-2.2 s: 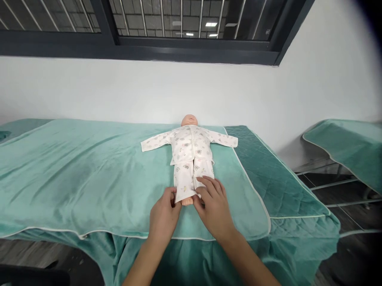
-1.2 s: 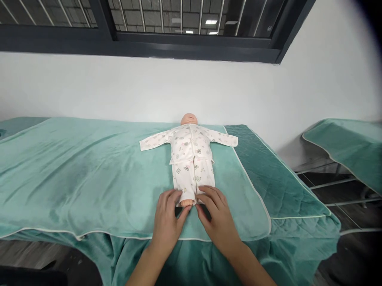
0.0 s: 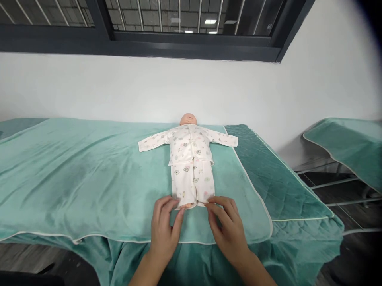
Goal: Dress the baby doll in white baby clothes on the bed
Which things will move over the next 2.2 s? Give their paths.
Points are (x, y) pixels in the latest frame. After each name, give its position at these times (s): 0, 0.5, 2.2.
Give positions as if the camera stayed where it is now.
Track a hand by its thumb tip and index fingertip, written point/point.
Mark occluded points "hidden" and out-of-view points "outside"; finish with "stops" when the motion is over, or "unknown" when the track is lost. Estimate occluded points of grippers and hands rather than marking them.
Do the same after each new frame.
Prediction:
left hand: (179, 209)/(178, 200) (170, 152)/(169, 149) (177, 137)/(175, 136)
right hand: (214, 212)/(205, 206) (211, 150)/(211, 147) (206, 138)/(202, 140)

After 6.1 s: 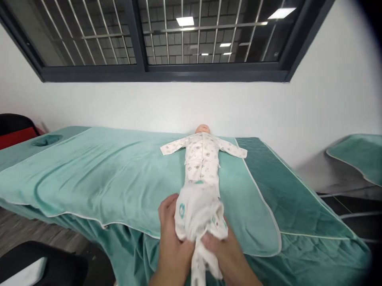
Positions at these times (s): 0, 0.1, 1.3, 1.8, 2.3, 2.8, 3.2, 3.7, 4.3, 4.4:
white baby garment with teal prints: (200, 218) (204, 215) (264, 179) stops

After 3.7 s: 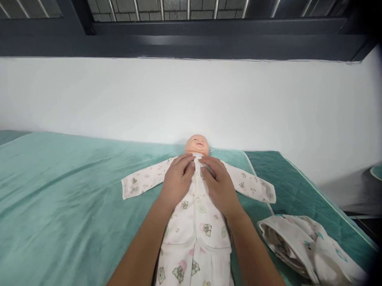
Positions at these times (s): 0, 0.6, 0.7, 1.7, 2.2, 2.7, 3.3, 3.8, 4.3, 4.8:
left hand: (193, 163)/(199, 157) (192, 163)/(200, 157) (192, 163)/(201, 157) (191, 163)/(197, 157) (193, 163)/(200, 157) (192, 163)/(202, 158) (193, 167)/(205, 160) (192, 168)/(205, 165) (196, 170)/(201, 174) (196, 171)/(198, 176)
right hand: (205, 168)/(198, 161) (205, 168)/(198, 163) (205, 168)/(198, 164) (205, 168)/(198, 160) (204, 169)/(196, 159) (204, 169)/(195, 161) (211, 167)/(207, 163) (209, 168)/(205, 160) (204, 179)/(204, 176) (201, 175)/(203, 177)

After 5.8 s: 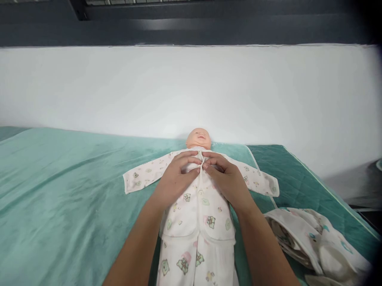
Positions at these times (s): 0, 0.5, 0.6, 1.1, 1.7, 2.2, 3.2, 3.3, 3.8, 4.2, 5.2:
white patterned baby jacket: (199, 191) (198, 191) (199, 191) (198, 195) (200, 200) (201, 202) (202, 202) (202, 202) (201, 203) (201, 203) (191, 203)
left hand: (198, 168)/(203, 165) (194, 166)/(196, 166) (187, 164)/(188, 165) (190, 185)/(194, 187) (199, 196)/(200, 199) (200, 197)/(202, 201) (203, 194)/(202, 196) (203, 193)/(202, 195) (202, 191)/(200, 195) (202, 192)/(200, 196) (185, 184)/(183, 183)
right hand: (205, 164)/(204, 168) (206, 166)/(207, 169) (212, 163)/(214, 168) (209, 177)/(214, 187) (207, 197)/(206, 194) (206, 197)/(207, 197) (210, 194)/(209, 195) (209, 195)/(207, 195) (207, 194)/(206, 195) (207, 194)/(208, 195) (232, 182)/(229, 186)

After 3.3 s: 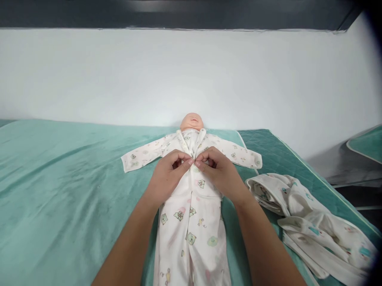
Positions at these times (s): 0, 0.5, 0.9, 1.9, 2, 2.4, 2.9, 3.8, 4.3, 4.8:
baby doll: (192, 173) (192, 173) (192, 173) (192, 173) (192, 173) (192, 173) (192, 173) (190, 176) (198, 177) (207, 174)
white patterned baby jacket: (192, 168) (191, 170) (192, 170) (182, 169) (166, 163) (157, 162) (156, 178) (153, 175) (157, 175) (165, 171)
left hand: (193, 160)/(193, 164) (192, 158)/(191, 164) (192, 158)/(191, 165) (177, 154)/(176, 154) (156, 148)/(153, 147) (158, 152)/(157, 153) (160, 150)/(166, 140) (153, 152)/(157, 141) (150, 154)/(151, 142) (141, 158)/(143, 145)
right hand: (198, 163)/(197, 163) (197, 163)/(196, 164) (197, 161)/(198, 164) (218, 149)/(216, 155) (234, 145)/(232, 151) (212, 151)/(214, 150) (218, 151)/(212, 139) (164, 144)/(162, 139) (163, 146)/(161, 144) (175, 134)/(173, 132)

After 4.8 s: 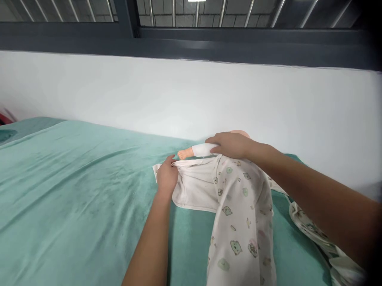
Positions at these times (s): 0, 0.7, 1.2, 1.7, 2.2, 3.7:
baby doll: (241, 195) (224, 192) (224, 192) (218, 195) hidden (219, 183)
white patterned baby jacket: (196, 184) (190, 185) (258, 189) (258, 191) (258, 187) (271, 180)
white patterned baby pants: (242, 234) (242, 234) (242, 234) (242, 234) (242, 234) (223, 217)
left hand: (172, 168)/(174, 155) (184, 162)/(185, 153) (222, 154)/(223, 152) (251, 170)/(250, 167) unknown
right hand: (211, 150)/(207, 148) (247, 162)/(246, 155) (259, 165)/(254, 161) (257, 164)/(253, 165) (263, 162)/(257, 166) (231, 167)/(226, 155)

